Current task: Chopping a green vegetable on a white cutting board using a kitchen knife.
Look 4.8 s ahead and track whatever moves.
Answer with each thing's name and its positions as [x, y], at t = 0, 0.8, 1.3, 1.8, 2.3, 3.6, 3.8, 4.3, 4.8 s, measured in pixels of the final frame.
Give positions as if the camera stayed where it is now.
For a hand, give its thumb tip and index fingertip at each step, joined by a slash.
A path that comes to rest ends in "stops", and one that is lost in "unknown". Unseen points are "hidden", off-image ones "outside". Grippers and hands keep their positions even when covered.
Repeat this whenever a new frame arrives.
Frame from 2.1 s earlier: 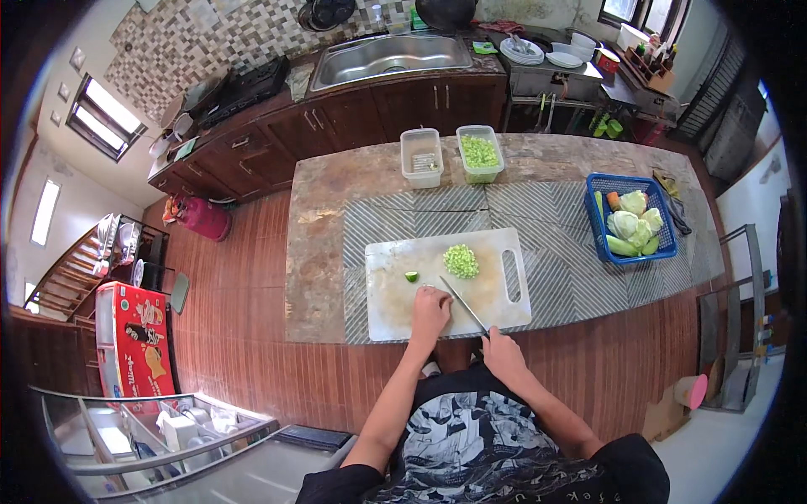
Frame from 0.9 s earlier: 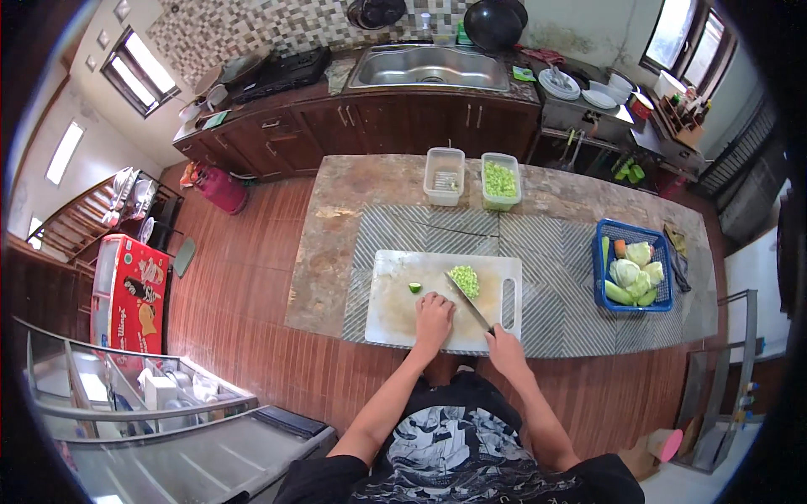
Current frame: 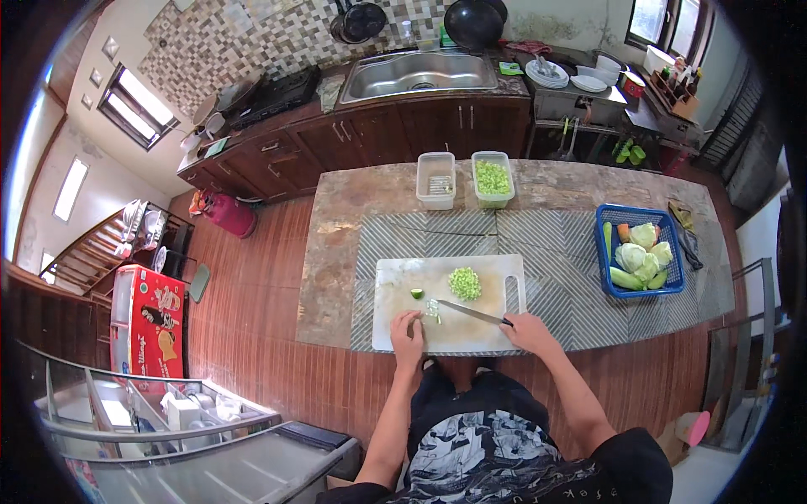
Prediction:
kitchen knife: [482, 315] [481, 314] [486, 310] [491, 309] [491, 303] [501, 326] [504, 327] [496, 325] [497, 320]
left hand: [418, 322]/[418, 314] [423, 325]/[422, 318] [423, 322]/[423, 318] [427, 325]/[427, 319] [457, 303]/[463, 292] [464, 306]/[461, 282] [463, 302]/[459, 275] [476, 315]/[472, 284] [456, 305]/[458, 294]
right hand: [502, 325]/[508, 322] [499, 332]/[507, 332] [495, 331]/[500, 333] [502, 333]/[504, 339] [500, 330]/[502, 337] [511, 351]/[519, 338] [514, 352]/[522, 340] [508, 347]/[513, 340] [512, 347]/[513, 346]

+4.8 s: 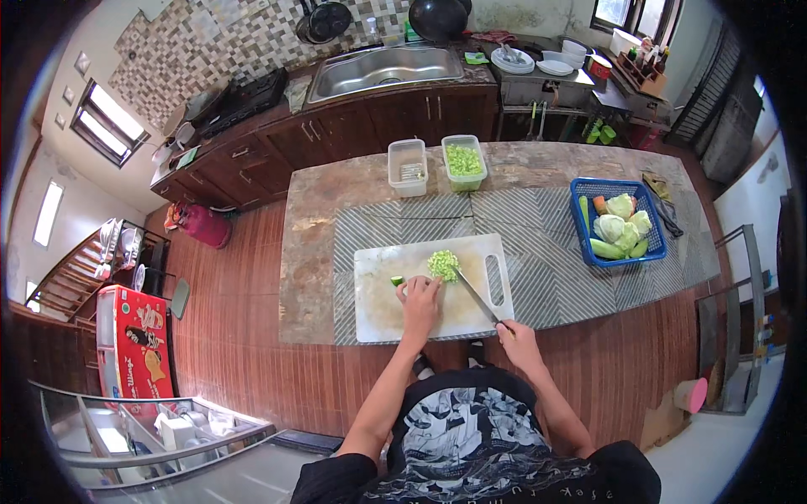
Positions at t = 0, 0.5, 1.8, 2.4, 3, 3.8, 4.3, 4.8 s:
kitchen knife: [480, 301] [478, 303] [464, 306] stops
left hand: [438, 291]/[438, 279] [426, 289]/[428, 274] [409, 304]/[406, 302] [416, 309]/[410, 309] [416, 309]/[411, 306] [419, 297]/[420, 293] [424, 296]/[423, 296] [418, 296]/[417, 295]
right hand: [499, 327]/[499, 326] [495, 327]/[497, 328] [482, 324]/[487, 327] stops

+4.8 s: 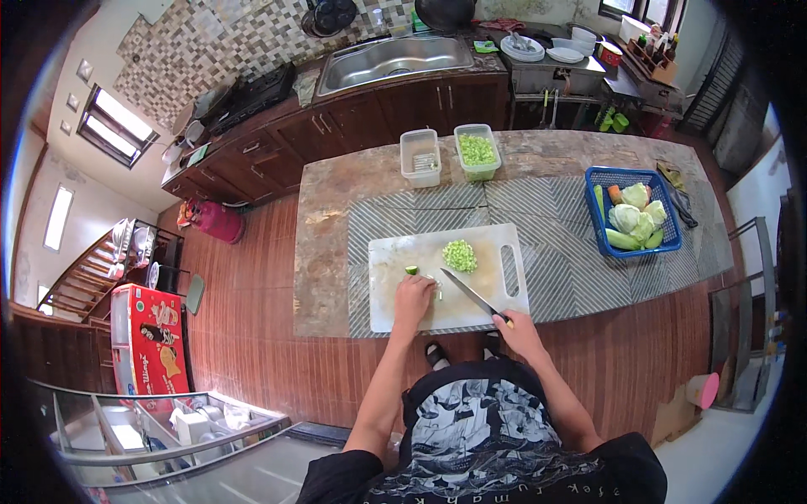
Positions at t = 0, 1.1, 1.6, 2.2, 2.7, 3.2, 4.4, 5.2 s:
kitchen knife: [477, 299] [475, 300] [472, 304] [470, 298] [466, 295] [465, 295] [461, 303] [467, 306]
right hand: [494, 318]/[499, 319] [491, 319]/[499, 319] [485, 326]/[497, 326] [482, 321]/[495, 323] [480, 321]/[492, 322] [478, 322]/[491, 324] [474, 326]/[486, 329] [479, 330]/[492, 333]

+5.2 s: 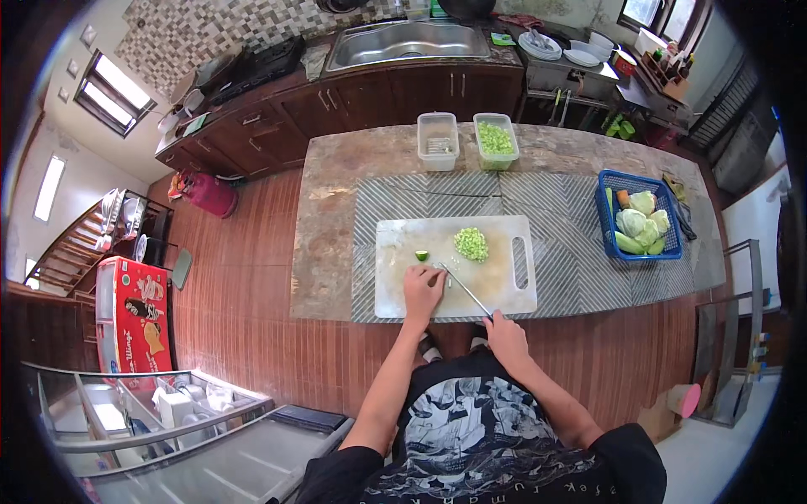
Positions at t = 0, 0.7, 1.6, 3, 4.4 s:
kitchen knife: [473, 296] [483, 289] [487, 286] [462, 274] [475, 272]
left hand: [443, 274]/[440, 273] [444, 272]/[442, 265] [446, 267]/[446, 264] [446, 267]/[444, 265] [430, 268]/[431, 260]
right hand: [484, 321]/[496, 325] [499, 313]/[512, 313] [504, 305]/[516, 303] [473, 299]/[485, 302] [485, 297]/[495, 302]

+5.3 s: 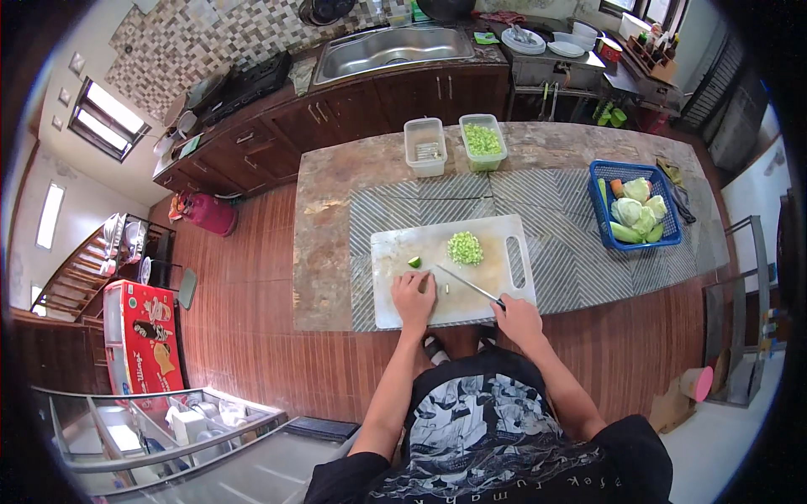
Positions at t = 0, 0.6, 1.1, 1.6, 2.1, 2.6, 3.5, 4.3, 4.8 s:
kitchen knife: [475, 289] [470, 283] [471, 287] [466, 280] [463, 285] [463, 289] [472, 272] [479, 289] [469, 298]
thin green vegetable strips: [431, 275] [438, 267] [436, 269] [438, 270] [437, 270] [434, 270] hidden [446, 290] [445, 284]
left hand: [429, 278]/[427, 275] [438, 271]/[437, 268] [432, 273]/[431, 270] [435, 273]/[434, 272] [435, 274]/[434, 272] [430, 271]/[428, 270] [415, 269]/[416, 266] [446, 291]/[444, 289] [446, 287]/[444, 285]
right hand: [492, 306]/[503, 308] [485, 304]/[496, 309] [487, 307]/[498, 312] [479, 302]/[491, 305] [478, 305]/[490, 308] [480, 308]/[491, 311] [485, 292]/[495, 299] [493, 307]/[502, 312] [485, 319]/[497, 321]

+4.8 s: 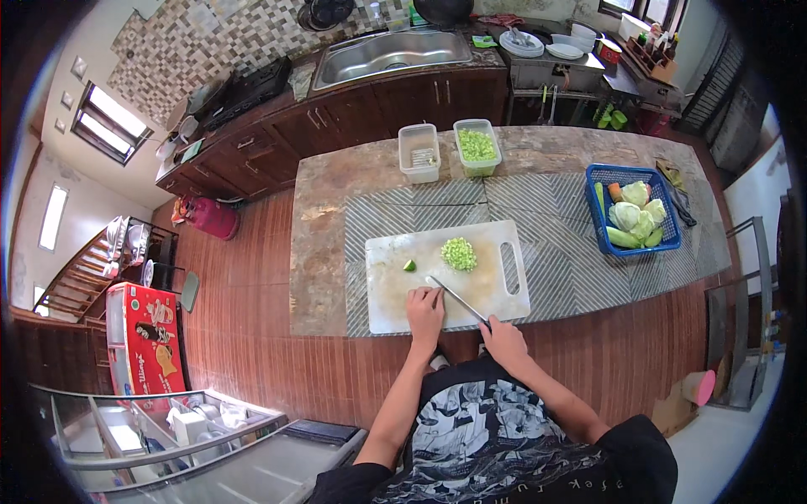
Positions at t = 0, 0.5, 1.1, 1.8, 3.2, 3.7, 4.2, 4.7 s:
kitchen knife: [464, 304] [462, 305] [462, 310] [470, 301] [462, 296] [464, 304] [471, 280] [475, 285]
left hand: [441, 292]/[439, 291] [439, 293]/[437, 291] [438, 296]/[437, 294] [442, 289]/[440, 282] [445, 287]/[443, 284] [420, 284]/[422, 283] [419, 280]/[417, 278] [475, 295]/[465, 262]
right hand: [480, 325]/[492, 327] [476, 326]/[489, 328] [476, 332]/[488, 335] [480, 324]/[493, 329] [472, 320]/[484, 322] [480, 324]/[491, 327] [487, 297]/[498, 300] [482, 301]/[483, 315]

